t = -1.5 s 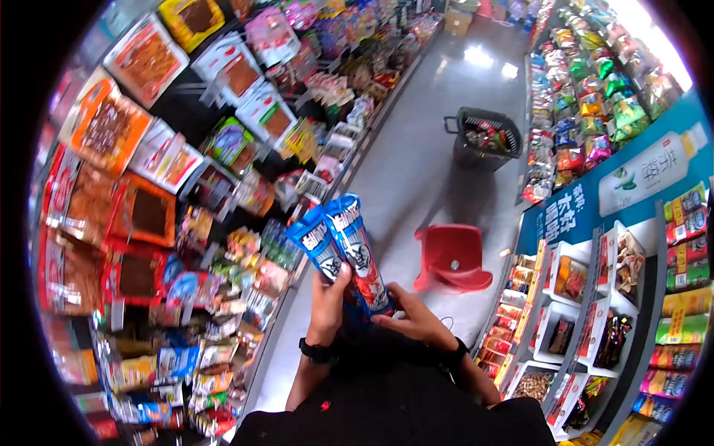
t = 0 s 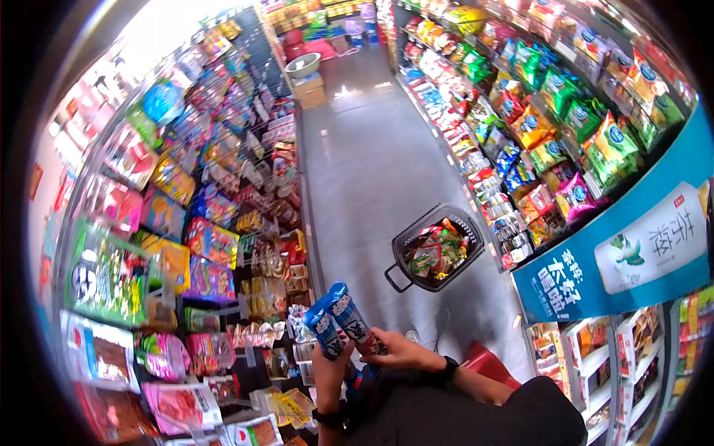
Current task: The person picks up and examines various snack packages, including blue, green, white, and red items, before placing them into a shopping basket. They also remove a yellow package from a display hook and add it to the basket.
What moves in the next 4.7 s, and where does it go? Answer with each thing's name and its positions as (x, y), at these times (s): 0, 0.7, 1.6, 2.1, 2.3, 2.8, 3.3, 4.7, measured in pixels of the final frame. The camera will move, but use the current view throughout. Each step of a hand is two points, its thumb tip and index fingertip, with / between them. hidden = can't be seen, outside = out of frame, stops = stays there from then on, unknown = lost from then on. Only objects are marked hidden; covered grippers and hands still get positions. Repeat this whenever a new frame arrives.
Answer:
long blue snack packet: (353, 322) (329, 210) (342, 89) (372, 82) (365, 74) (357, 66) (365, 51) (348, 40)
long blue snack packet: (326, 332) (280, 210) (297, 80) (346, 65) (347, 59) (346, 57) (351, 41) (359, 43)
left hand: (351, 342)/(340, 334) (292, 206)/(289, 201) (308, 82)/(305, 83) (351, 66)/(353, 67) (352, 61)/(354, 61) (348, 58)/(350, 60) (355, 41)/(356, 43) (366, 39)/(354, 44)
right hand: (364, 361)/(363, 342) (322, 236)/(334, 230) (336, 99)/(342, 99) (361, 86)/(370, 94) (354, 80)/(366, 84) (344, 69)/(354, 72) (355, 54)/(364, 56) (356, 44)/(354, 44)

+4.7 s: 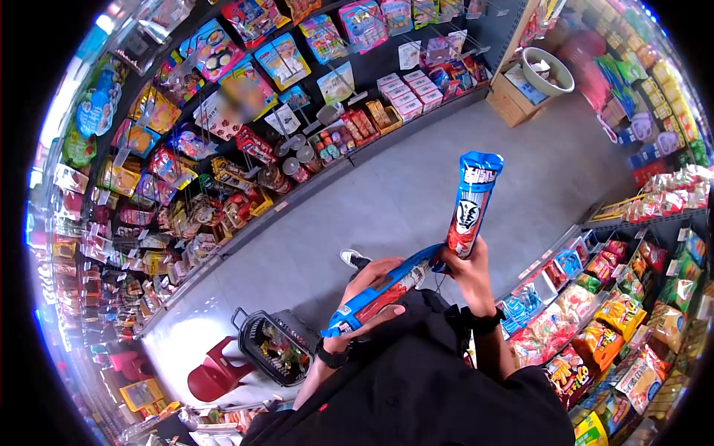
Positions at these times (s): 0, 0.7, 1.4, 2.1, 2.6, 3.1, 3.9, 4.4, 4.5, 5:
long blue snack packet: (470, 210) (526, 225) (471, 230) (360, 260) (277, 297) (241, 294) (214, 230) (202, 236) (202, 236) (242, 215)
long blue snack packet: (379, 293) (442, 275) (415, 285) (313, 271) (243, 290) (206, 297) (193, 243) (188, 256) (190, 255) (229, 251)
left hand: (406, 309)/(396, 263) (410, 299)/(414, 272) (395, 320)/(397, 296) (337, 294)/(335, 288) (263, 312)/(260, 297) (222, 309)/(223, 300) (207, 238)/(205, 235) (192, 244)/(196, 245) (192, 245)/(197, 244) (236, 247)/(235, 247)
right hand: (443, 250)/(451, 238) (497, 254)/(511, 240) (447, 269)/(454, 247) (356, 299)/(362, 281) (279, 332)/(287, 309) (244, 327)/(248, 304) (210, 232)/(215, 220) (213, 217)/(217, 212) (210, 219)/(215, 215) (243, 217)/(245, 214)

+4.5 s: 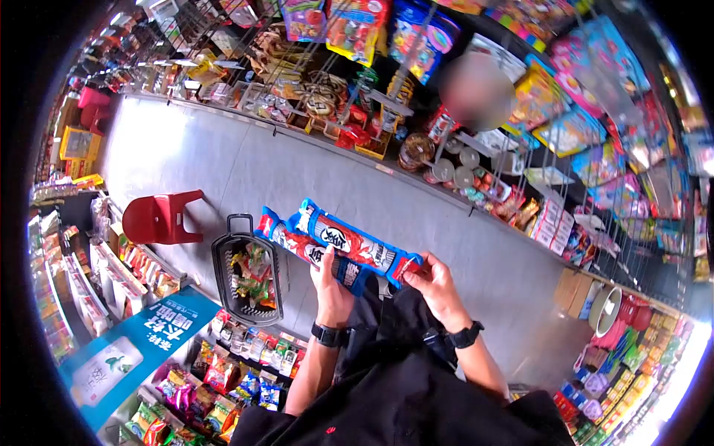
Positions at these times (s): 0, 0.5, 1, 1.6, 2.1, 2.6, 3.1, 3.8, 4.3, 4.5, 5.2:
long blue snack packet: (351, 243) (389, 213) (397, 218) (428, 190) (436, 178) (439, 178) (442, 175) (447, 130) stops
long blue snack packet: (309, 250) (330, 227) (405, 235) (430, 200) (437, 187) (439, 188) (441, 188) (432, 194) (432, 195) (433, 191) (429, 179)
left hand: (330, 248)/(331, 242) (345, 235)/(342, 229) (386, 235)/(391, 225) (410, 208)/(413, 196) (418, 193)/(419, 182) (421, 191)/(421, 180) (424, 193)/(425, 181) (415, 199)/(415, 187) (420, 210)/(419, 203) (426, 208)/(425, 202) (424, 194)/(421, 190)
right hand: (404, 273)/(408, 263) (390, 221)/(393, 218) (404, 209)/(404, 206) (420, 189)/(426, 178) (426, 181)/(434, 167) (428, 178)/(434, 165) (431, 176)/(440, 164) (445, 130)/(448, 133) (438, 187)/(438, 181) (435, 185)/(439, 177) (442, 166)/(440, 166)

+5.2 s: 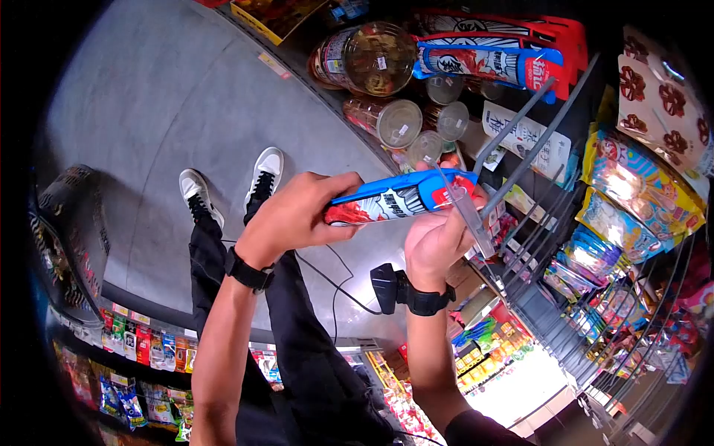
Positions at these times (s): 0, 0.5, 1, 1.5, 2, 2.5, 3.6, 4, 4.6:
long blue snack packet: (398, 197) (408, 180) (441, 99) (421, 84) (421, 84) hidden hidden hidden hidden
green and white snack pouch: hidden hidden hidden hidden hidden (61, 302) (79, 280) (80, 294) hidden
left hand: (359, 225)/(352, 202) (364, 215)/(357, 189) (364, 141)/(357, 86) (206, 239)/(198, 220) (104, 319)/(100, 307) (75, 312)/(76, 304) (80, 275)/(83, 272) (78, 294)/(79, 288) unknown
right hand: (472, 198)/(452, 177) (497, 180)/(469, 147) (528, 125)/(515, 110) (279, 174)/(277, 168) (78, 313)/(76, 301) unknown

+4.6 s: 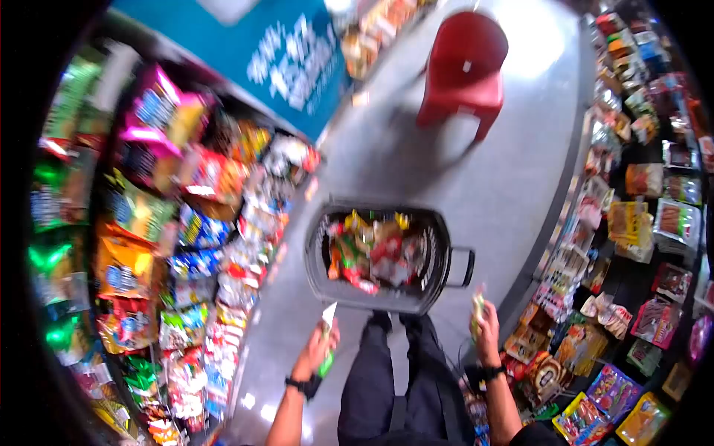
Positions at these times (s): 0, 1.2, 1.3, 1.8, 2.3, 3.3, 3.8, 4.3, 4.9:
green and white snack pouch: (327, 340) (653, 181) (611, 188) outside outside hidden hidden hidden hidden
green and white snack pouch: (477, 313) (643, 176) (650, 161) outside outside hidden hidden hidden hidden
left hand: (328, 332)/(335, 329) (657, 206)/(652, 180) (626, 177)/(613, 170) outside outside (561, 79)/(559, 87) (614, 125)/(609, 127) (635, 145)/(630, 146) (651, 120)/(648, 123)
right hand: (478, 316)/(481, 301) (646, 186)/(638, 174) (655, 170)/(644, 156) outside outside outside (570, 5)/(571, 8) (587, 13)/(586, 16) (574, 20)/(571, 24)

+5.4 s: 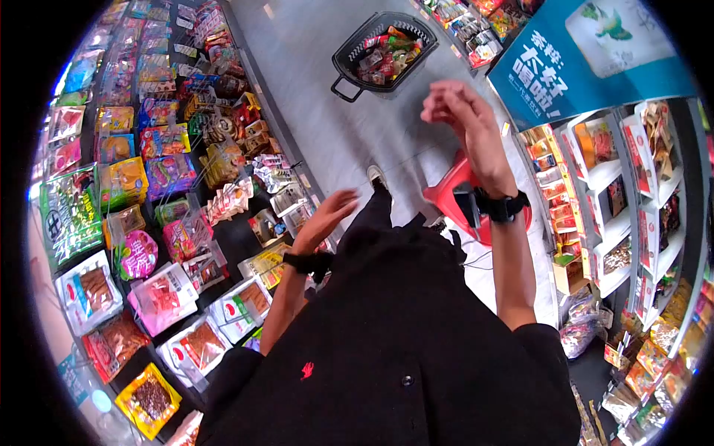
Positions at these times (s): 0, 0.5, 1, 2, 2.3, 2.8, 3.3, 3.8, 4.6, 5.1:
green and white snack pouch: hidden hidden hidden (370, 51) (379, 24) (354, 15) (395, 57) (365, 269) (584, 314) (619, 309)
green and white snack pouch: hidden hidden hidden (399, 42) (408, 18) (407, 38) (381, 109) (354, 269) (544, 326) (616, 317)
left hand: (357, 202)/(358, 191) (366, 128)/(373, 138) (362, 45)/(369, 53) (389, 48)/(388, 46) (380, 24)/(378, 27) (345, 11)/(352, 19) (388, 54)/(412, 60) (346, 253)/(356, 243) (561, 309)/(594, 317) (616, 316)/(638, 298)
right hand: (451, 92)/(432, 87) (302, 37)/(300, 34) (377, 2)/(379, 2) (404, 42)/(405, 38) (414, 14)/(415, 18) (425, 39)/(424, 42) (396, 114)/(404, 117) (382, 289)/(398, 274) (564, 341)/(572, 319) (625, 316)/(623, 307)

